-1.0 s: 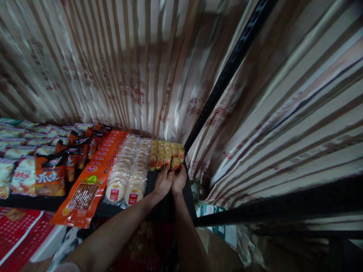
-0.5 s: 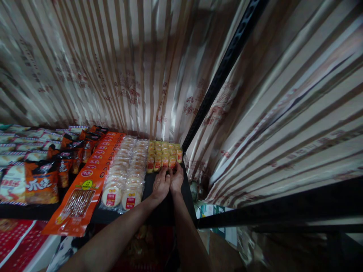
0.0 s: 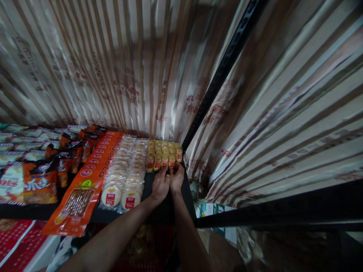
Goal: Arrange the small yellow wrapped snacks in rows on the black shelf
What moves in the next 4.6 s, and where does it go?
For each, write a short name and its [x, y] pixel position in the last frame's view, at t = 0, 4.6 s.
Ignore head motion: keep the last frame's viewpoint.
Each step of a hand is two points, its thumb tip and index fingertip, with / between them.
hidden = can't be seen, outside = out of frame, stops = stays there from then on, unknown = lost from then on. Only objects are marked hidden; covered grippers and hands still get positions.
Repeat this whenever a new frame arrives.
left hand: [167, 177]/[166, 168] [133, 248]/[137, 242]
right hand: [172, 167]/[175, 163] [136, 259]/[134, 251]

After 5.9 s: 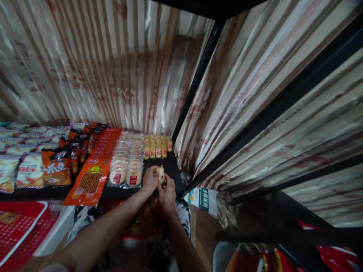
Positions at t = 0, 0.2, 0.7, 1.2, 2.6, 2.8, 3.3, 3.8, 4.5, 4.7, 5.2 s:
small yellow wrapped snack with red label: [161, 175] [163, 172] [167, 173] [167, 169] [164, 167] [165, 167] [170, 164] [175, 152] [171, 148] stops
left hand: [157, 173]/[158, 168] [157, 171]/[158, 167] [163, 179]/[168, 174] [161, 178]/[168, 173] [158, 169]/[157, 168] [159, 170]/[158, 168] [164, 170]/[165, 169] [167, 162]/[169, 155] [163, 161]/[167, 153] stops
right hand: [161, 181]/[163, 174] [162, 179]/[169, 172] [171, 173]/[167, 171] [171, 170]/[168, 167] [166, 170]/[170, 168] [166, 170]/[169, 168] [166, 166]/[172, 163] [172, 155]/[178, 151] [170, 153]/[172, 149] stops

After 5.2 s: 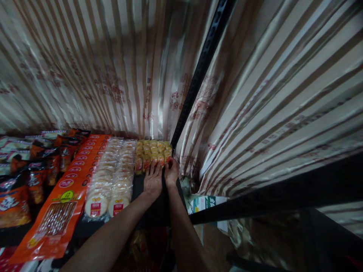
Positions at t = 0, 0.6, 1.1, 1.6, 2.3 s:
left hand: [159, 177]/[162, 166] [161, 176]/[163, 166] [163, 176]/[164, 166] [163, 176]/[164, 166] [167, 185]/[165, 177]
right hand: [168, 164]/[169, 158] [169, 164]/[168, 159] [169, 165]/[167, 157] [169, 166]/[167, 157] [172, 175]/[169, 167]

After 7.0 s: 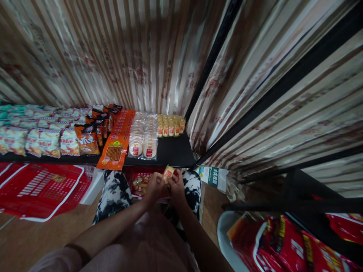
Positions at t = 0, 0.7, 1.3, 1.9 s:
small yellow wrapped snack with red label: [168, 174] [171, 168] [170, 167] [175, 159]
left hand: [163, 180]/[163, 179] [165, 171]/[167, 167] [164, 164]/[168, 163] [171, 155]/[169, 148]
right hand: [169, 177]/[176, 169] [173, 170]/[177, 164] [173, 175]/[171, 160] [175, 165]/[176, 157]

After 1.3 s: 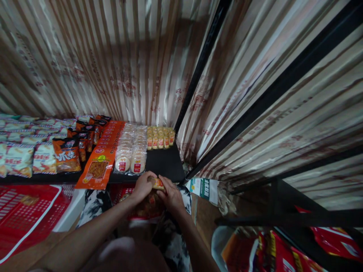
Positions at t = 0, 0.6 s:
small yellow wrapped snack with red label: [158, 184] [163, 174]
left hand: [151, 180]/[156, 178] [158, 170]/[157, 162]
right hand: [160, 192]/[159, 176] [163, 181]/[164, 171]

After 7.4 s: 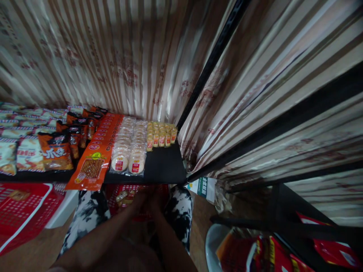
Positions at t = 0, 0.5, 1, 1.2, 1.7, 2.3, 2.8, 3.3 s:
small yellow wrapped snack with red label: hidden [147, 192] [147, 197] [148, 198] [152, 198] [156, 192] [158, 182] [161, 171]
right hand: [149, 189]/[146, 192] [148, 198]/[147, 191] [147, 202]/[149, 193] [145, 202]/[150, 194] [150, 201]/[154, 196] [155, 196]/[159, 188] [156, 190]/[162, 180] [159, 177]/[163, 170]

